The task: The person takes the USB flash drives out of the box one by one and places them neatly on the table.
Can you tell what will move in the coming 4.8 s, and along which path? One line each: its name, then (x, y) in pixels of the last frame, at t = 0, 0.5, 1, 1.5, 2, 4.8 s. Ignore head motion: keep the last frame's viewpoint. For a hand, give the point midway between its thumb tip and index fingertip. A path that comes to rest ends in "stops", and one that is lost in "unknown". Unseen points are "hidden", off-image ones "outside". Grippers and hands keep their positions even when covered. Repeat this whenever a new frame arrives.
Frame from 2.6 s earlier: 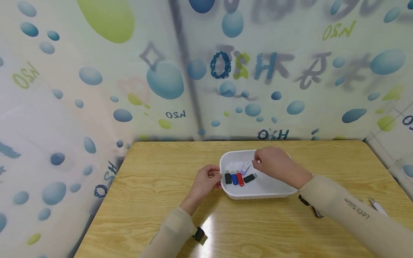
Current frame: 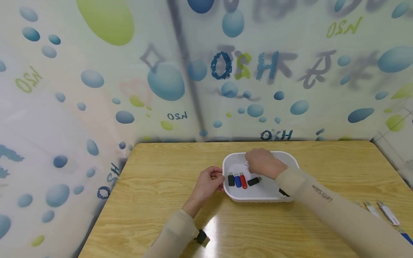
white USB flash drive: (248, 165) (264, 151) (287, 157) (312, 167) (340, 180) hidden
right hand: (247, 168) (265, 160) (287, 164) (310, 174) (338, 187) unknown

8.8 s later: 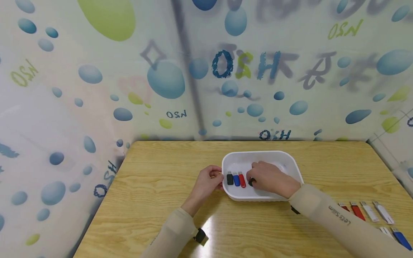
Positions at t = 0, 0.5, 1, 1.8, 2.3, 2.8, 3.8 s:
black USB flash drive: (251, 182) (254, 183) (253, 176) (264, 169) (283, 169) (301, 175) (333, 191)
right hand: (247, 183) (252, 179) (251, 180) (262, 175) (280, 175) (297, 182) (329, 196)

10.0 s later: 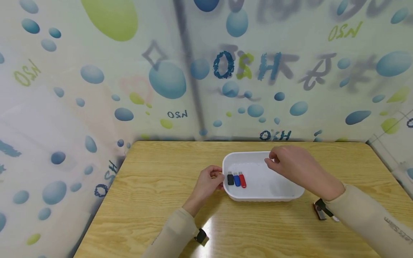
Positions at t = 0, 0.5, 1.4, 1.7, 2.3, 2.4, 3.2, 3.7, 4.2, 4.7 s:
red USB flash drive: (243, 181) (243, 181) (243, 181) (243, 182) (246, 182) (247, 181) (246, 170) (260, 158) (279, 161) (298, 163)
right hand: (267, 163) (254, 164) (238, 174) (238, 175) (238, 177) (239, 176) (244, 172) (258, 164) (277, 165) (294, 169)

